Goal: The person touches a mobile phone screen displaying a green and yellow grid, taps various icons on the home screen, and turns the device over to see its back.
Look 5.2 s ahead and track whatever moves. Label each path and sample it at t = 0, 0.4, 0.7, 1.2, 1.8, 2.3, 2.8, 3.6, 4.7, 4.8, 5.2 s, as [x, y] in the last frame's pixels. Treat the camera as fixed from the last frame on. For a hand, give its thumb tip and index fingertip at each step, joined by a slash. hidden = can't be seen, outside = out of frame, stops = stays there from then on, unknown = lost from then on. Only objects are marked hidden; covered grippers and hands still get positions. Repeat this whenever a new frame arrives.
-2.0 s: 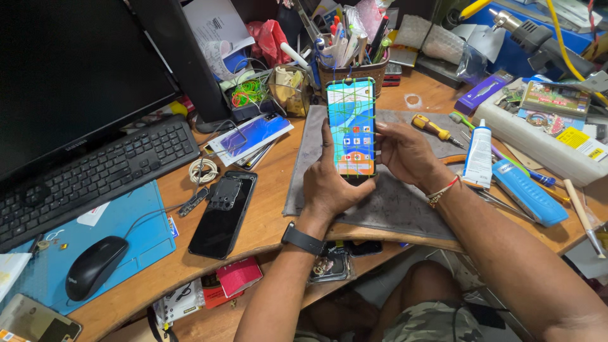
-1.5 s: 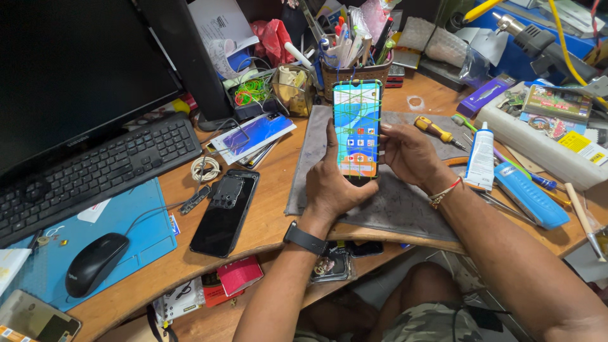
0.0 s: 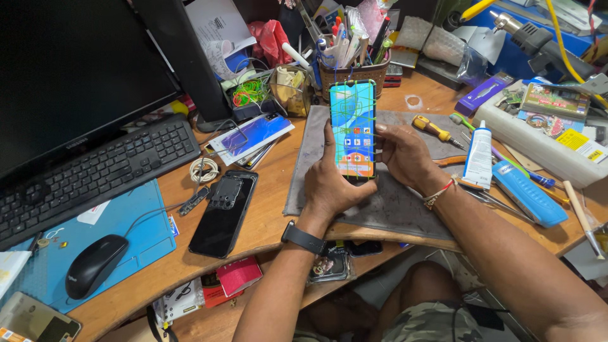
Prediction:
smartphone wrapped in green rubber bands: [352, 130] [354, 131] [352, 131] [355, 133] [365, 145] stops
left hand: [371, 180]/[325, 117] [371, 181]/[324, 117] [370, 181]/[324, 116] [377, 185]/[332, 119] [381, 202]/[358, 127] [383, 196]/[363, 131] [387, 198]/[366, 135] [386, 195]/[338, 133] stops
right hand: [382, 124]/[360, 129] [384, 125]/[364, 129] [383, 128]/[363, 132] [387, 123]/[365, 130] [381, 125]/[369, 119] [378, 128]/[354, 114] [380, 130]/[357, 120] [389, 120]/[349, 121] [388, 127]/[367, 123] [390, 126]/[366, 125] [391, 122]/[363, 121]

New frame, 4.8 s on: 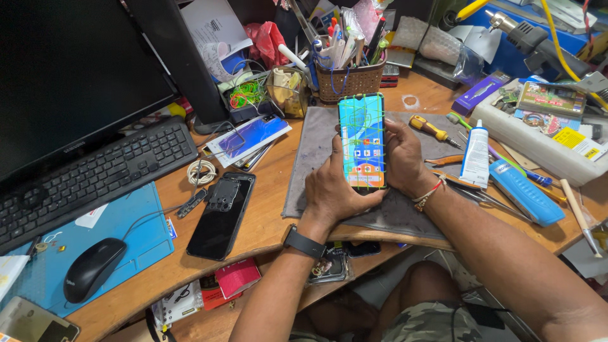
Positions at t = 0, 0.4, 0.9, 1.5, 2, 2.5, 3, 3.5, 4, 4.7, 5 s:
right hand: [387, 125]/[362, 124] [388, 121]/[359, 121] [387, 120]/[359, 121] [387, 121]/[360, 121] [385, 121]/[361, 120] [378, 136]/[366, 129] [382, 125]/[361, 125] [383, 120]/[362, 122] [385, 118]/[359, 123] [386, 119]/[359, 123] [386, 123]/[359, 128]

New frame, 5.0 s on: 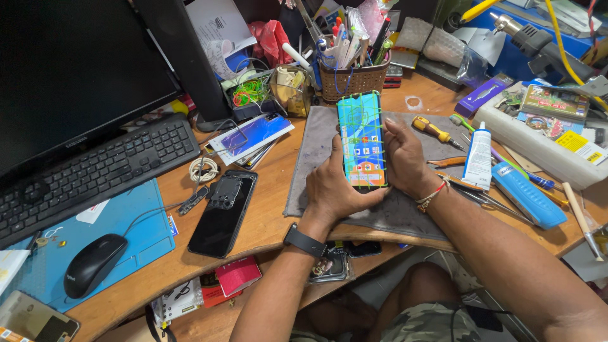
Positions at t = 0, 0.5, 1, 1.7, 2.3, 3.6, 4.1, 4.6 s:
smartphone wrapped in green rubber bands: [361, 141] [359, 139] [359, 140] [359, 141] [359, 139] [344, 127] stops
left hand: [385, 192]/[335, 133] [385, 190]/[334, 134] [385, 191]/[334, 135] [386, 192]/[336, 134] [385, 191]/[335, 133] [368, 176]/[316, 123] stops
right hand: [389, 124]/[362, 128] [379, 127]/[357, 124] [382, 130]/[355, 124] [382, 131]/[356, 125] [383, 140]/[360, 122] [353, 174]/[353, 113] [353, 171]/[351, 114] [355, 166]/[351, 116]

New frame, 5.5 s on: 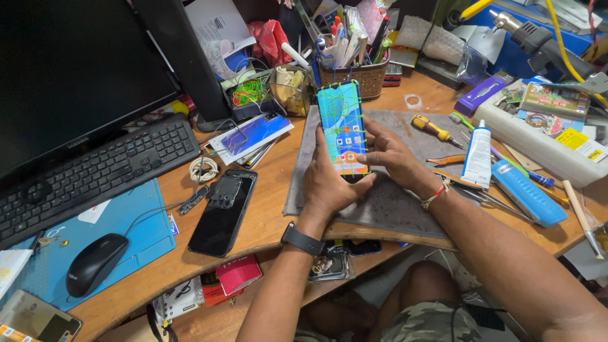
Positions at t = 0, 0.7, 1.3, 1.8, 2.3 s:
smartphone wrapped in green rubber bands: [343, 129] [325, 139] [329, 142] [335, 132] [335, 134]
left hand: [373, 178]/[317, 122] [308, 145]/[352, 131] [309, 148]/[356, 135] [358, 154]/[314, 127] [364, 159]/[313, 130]
right hand: [361, 159]/[349, 117] [389, 114]/[362, 111] [384, 119]/[358, 114] [385, 123]/[352, 118] [378, 126]/[349, 119]

